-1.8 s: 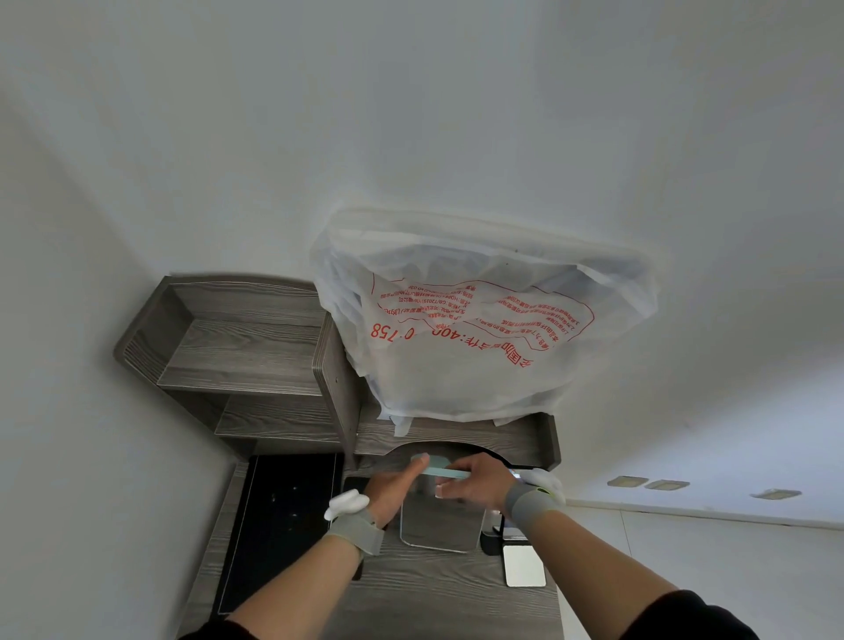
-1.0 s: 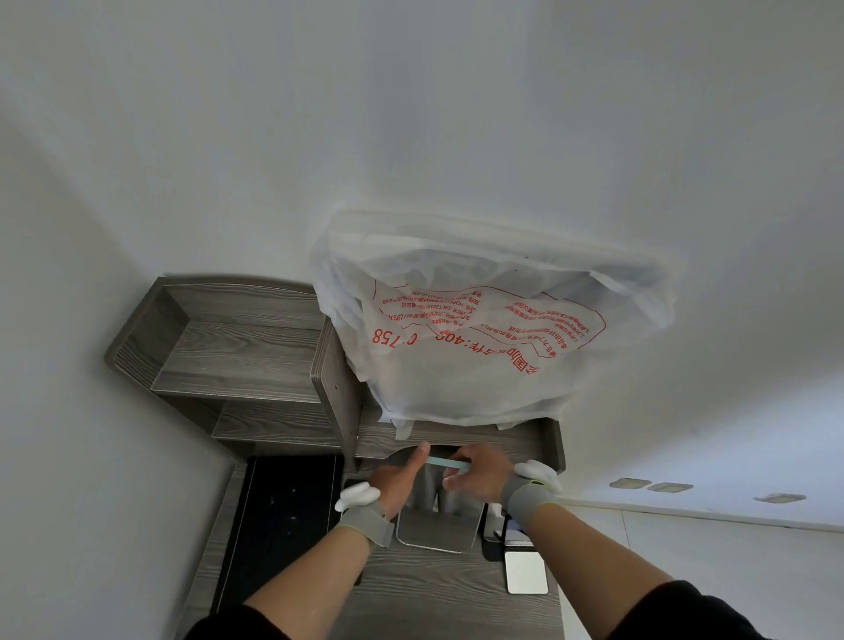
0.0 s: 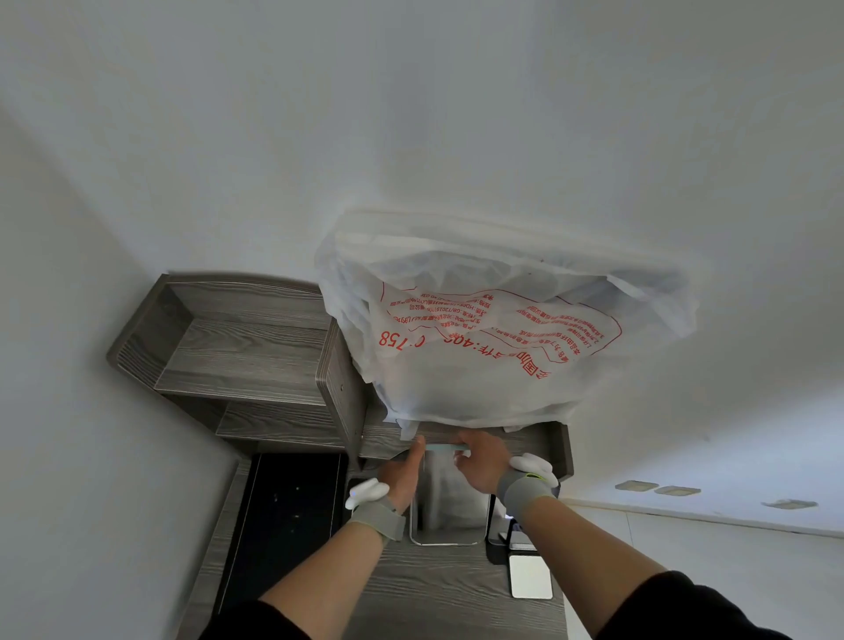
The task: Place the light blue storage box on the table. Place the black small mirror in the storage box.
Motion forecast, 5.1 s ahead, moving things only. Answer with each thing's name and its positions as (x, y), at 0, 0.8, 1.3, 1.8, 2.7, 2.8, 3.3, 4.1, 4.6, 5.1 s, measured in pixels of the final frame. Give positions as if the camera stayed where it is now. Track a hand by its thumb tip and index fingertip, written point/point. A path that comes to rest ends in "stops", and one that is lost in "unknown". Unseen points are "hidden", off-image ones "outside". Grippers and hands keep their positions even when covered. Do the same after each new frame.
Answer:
small black hand mirror: (357, 483) (357, 483) (357, 483) (351, 523) (346, 509) (344, 509) (330, 504) (288, 525) (279, 519) (306, 529)
left hand: (421, 433)/(416, 446) (381, 483)/(384, 493) (349, 522)/(331, 503) (363, 541)/(349, 536) (360, 550)/(355, 548) (359, 550)/(355, 548) (391, 529)/(367, 537) (368, 520)/(368, 533) (366, 534)/(368, 543) (372, 549)/(372, 543)
right hand: (458, 451)/(452, 442) (458, 449)/(444, 442) (413, 457)/(398, 460) (399, 496)/(387, 496) (399, 511)/(394, 520) (396, 511)/(391, 520) (390, 513)/(379, 516) (356, 498)/(359, 471) (344, 498)/(358, 482) (364, 496)/(356, 463)

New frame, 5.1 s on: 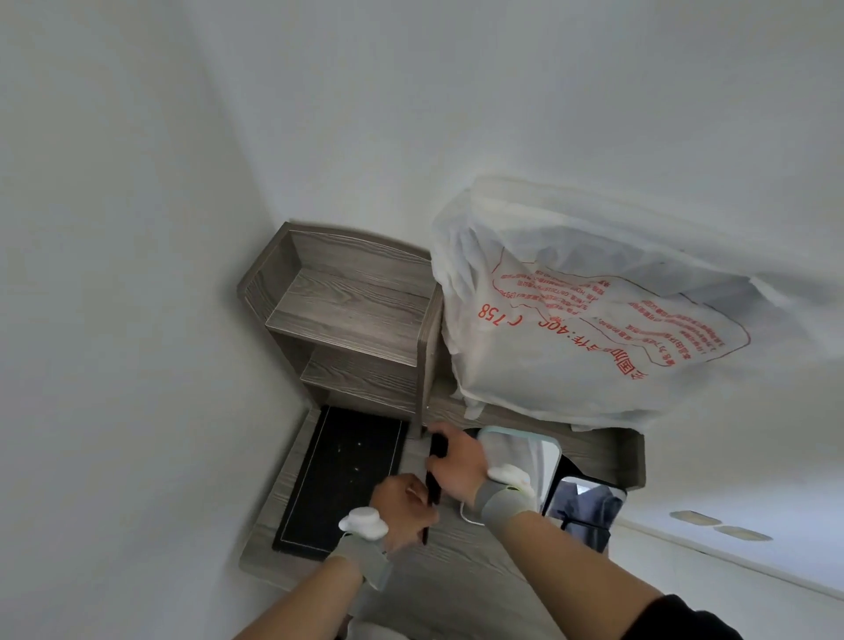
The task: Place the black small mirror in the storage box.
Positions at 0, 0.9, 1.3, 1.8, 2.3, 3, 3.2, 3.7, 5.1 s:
small black hand mirror: (435, 465) (518, 472) (553, 499) (566, 515) (573, 535) (574, 531) (576, 528) (579, 524) (562, 498)
left hand: (430, 513)/(432, 507) (515, 511)/(504, 502) (535, 524)/(531, 515) (564, 538)/(547, 524) (572, 563)/(568, 527) (557, 538)/(563, 530) (556, 532)/(555, 525) (555, 518)/(552, 515) (546, 479)/(541, 484)
right hand: (430, 462)/(424, 430) (523, 451)/(511, 438) (567, 459)/(553, 448) (585, 486)/(582, 486) (582, 505)/(580, 511) (588, 508)/(596, 525) (592, 503)/(598, 528) (589, 492)/(614, 525) (574, 482)/(565, 472)

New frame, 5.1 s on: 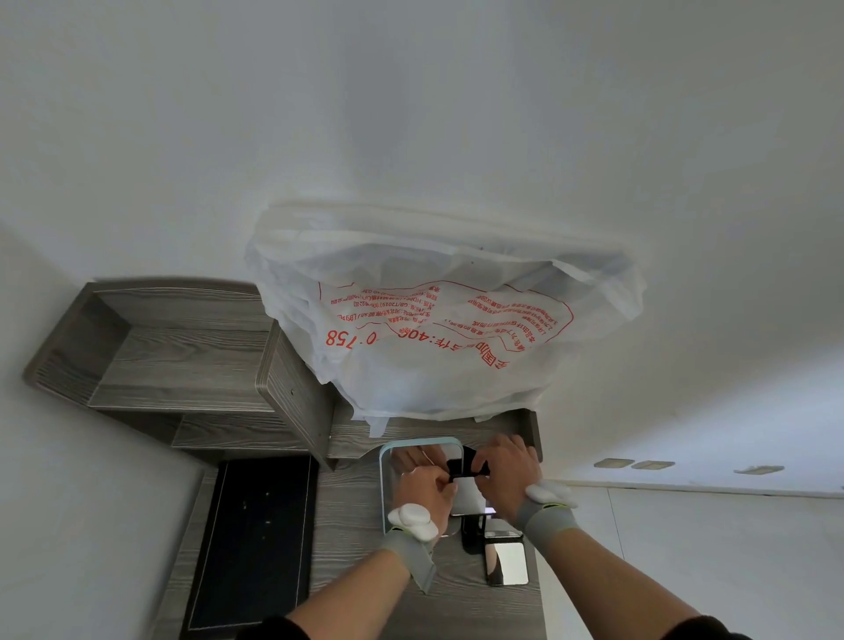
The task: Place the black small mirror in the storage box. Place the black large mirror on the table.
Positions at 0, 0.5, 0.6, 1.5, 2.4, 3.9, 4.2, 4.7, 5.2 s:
left hand: (454, 480)/(452, 485) (453, 475)/(450, 481) (452, 476)/(451, 483) (451, 476)/(449, 484) (446, 466)/(433, 501) (278, 547)/(280, 559) (257, 553)/(247, 544) (245, 553)/(209, 533) (235, 555)/(193, 547)
right hand: (480, 474)/(471, 467) (478, 472)/(470, 462) (478, 472)/(471, 461) (479, 475)/(471, 464) (468, 462)/(468, 457) (312, 542)/(316, 537) (298, 556)/(301, 526) (279, 585)/(297, 515) (268, 584)/(289, 536)

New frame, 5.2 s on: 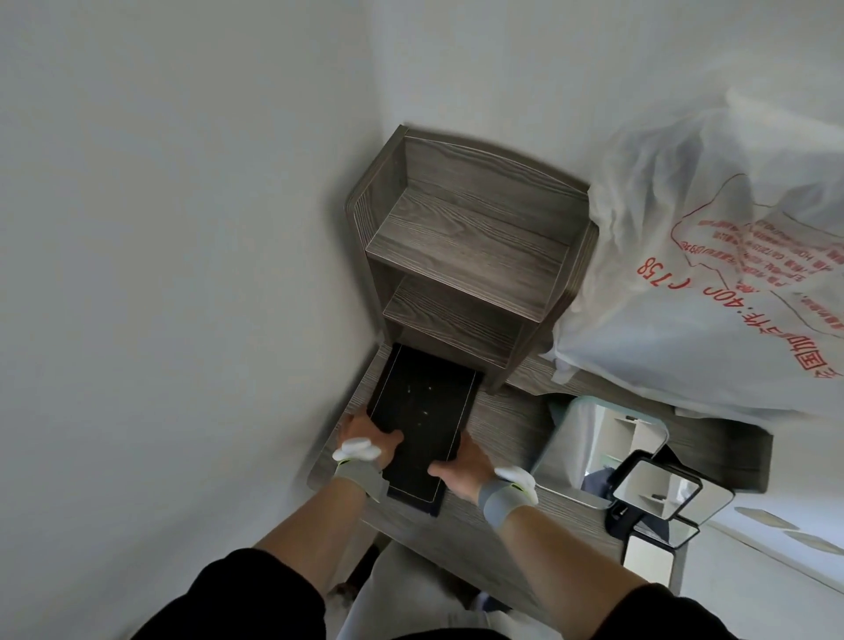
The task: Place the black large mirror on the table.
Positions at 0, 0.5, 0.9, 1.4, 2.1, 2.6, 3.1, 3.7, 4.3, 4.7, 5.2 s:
large black folding mirror: (418, 425) (420, 425) (421, 428) (420, 427) (422, 422) (429, 426) (429, 416) (432, 412) (436, 426) stops
left hand: (402, 429)/(365, 405) (394, 428)/(363, 412) (390, 425)/(369, 416) (384, 413)/(371, 424) (376, 405)/(362, 415) (383, 383)/(382, 393) (388, 367)/(392, 374) (388, 366)/(398, 370) (389, 342)/(399, 369) (389, 326)/(390, 348) (388, 321)/(391, 347)
right hand: (428, 468)/(447, 435) (427, 459)/(449, 433) (430, 457)/(461, 425) (448, 453)/(468, 431) (459, 441)/(460, 440) (470, 416)/(471, 414) (478, 405)/(473, 406) (460, 408)/(468, 382) (473, 381)/(470, 375) (481, 364)/(479, 368) (483, 357)/(483, 376)

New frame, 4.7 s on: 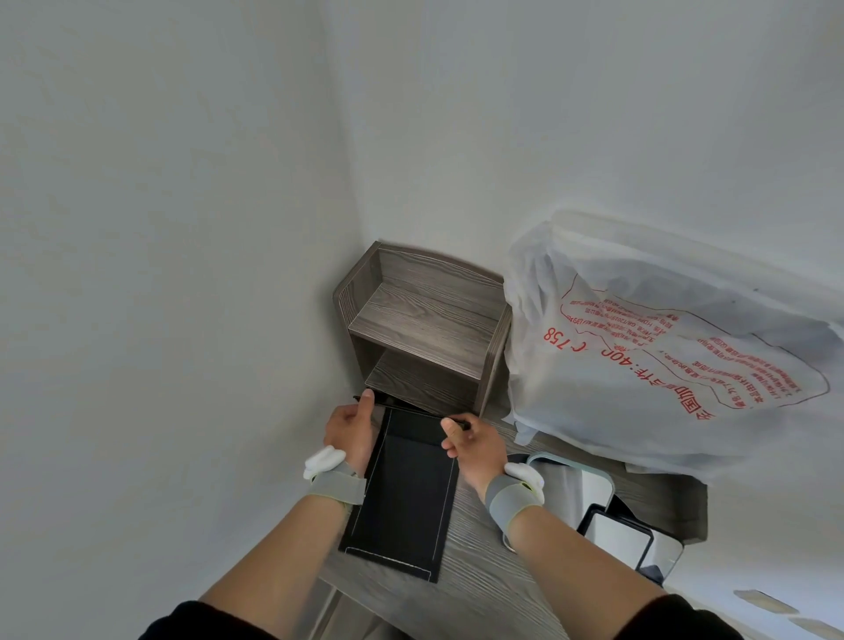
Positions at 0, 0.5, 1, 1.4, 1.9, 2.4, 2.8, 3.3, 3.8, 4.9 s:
left hand: (367, 389)/(369, 410) (366, 385)/(370, 410) (369, 382)/(369, 411) (367, 379)/(369, 403) (369, 377)/(368, 407) (368, 376)/(381, 402) (370, 378)/(387, 408) (371, 378)/(382, 417) (374, 376)/(375, 422) (374, 383)/(367, 432)
right hand: (444, 421)/(442, 425) (444, 414)/(447, 432) (441, 409)/(448, 444) (443, 405)/(446, 445) (452, 403)/(448, 445) (454, 402)/(450, 435) (458, 408)/(450, 430) (455, 407)/(448, 447) (456, 407)/(454, 438) (459, 417)/(454, 447)

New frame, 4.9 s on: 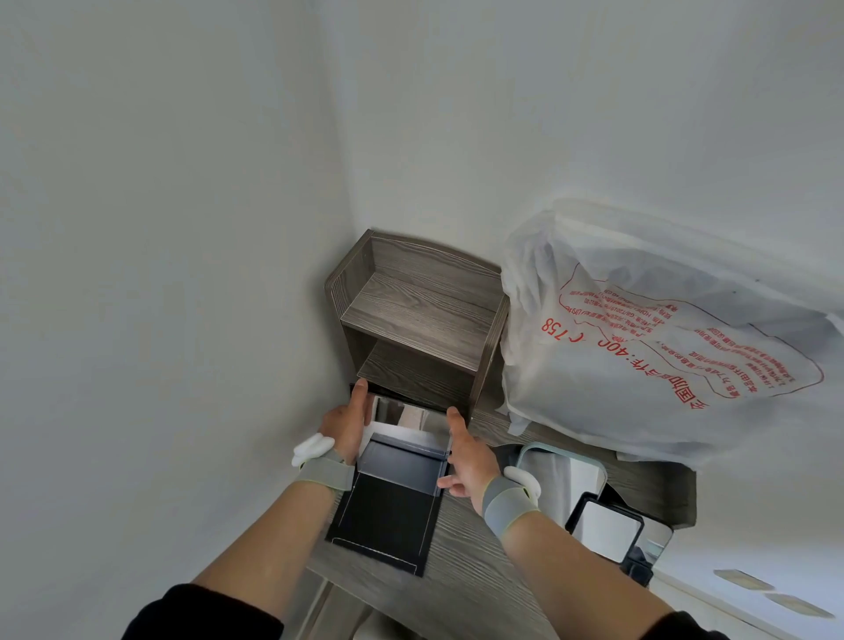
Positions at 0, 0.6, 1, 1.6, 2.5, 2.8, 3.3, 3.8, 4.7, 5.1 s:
large black folding mirror: (398, 465) (397, 468) (394, 472) (398, 474) (396, 477) stops
left hand: (367, 376)/(360, 425) (357, 382)/(370, 429) (350, 426)/(350, 442) (360, 464)/(357, 477) (346, 507)/(352, 473) (343, 501)/(357, 479) (340, 503)/(353, 485) (342, 506)/(347, 496) (341, 512)/(352, 514) (336, 518)/(347, 506)
right hand: (454, 409)/(448, 439) (451, 411)/(446, 443) (436, 452)/(439, 471) (433, 466)/(435, 467) (440, 474)/(429, 478) (437, 480)/(428, 482) (434, 471)/(430, 473) (435, 480)/(427, 484) (430, 493)/(423, 502) (432, 486)/(426, 490)

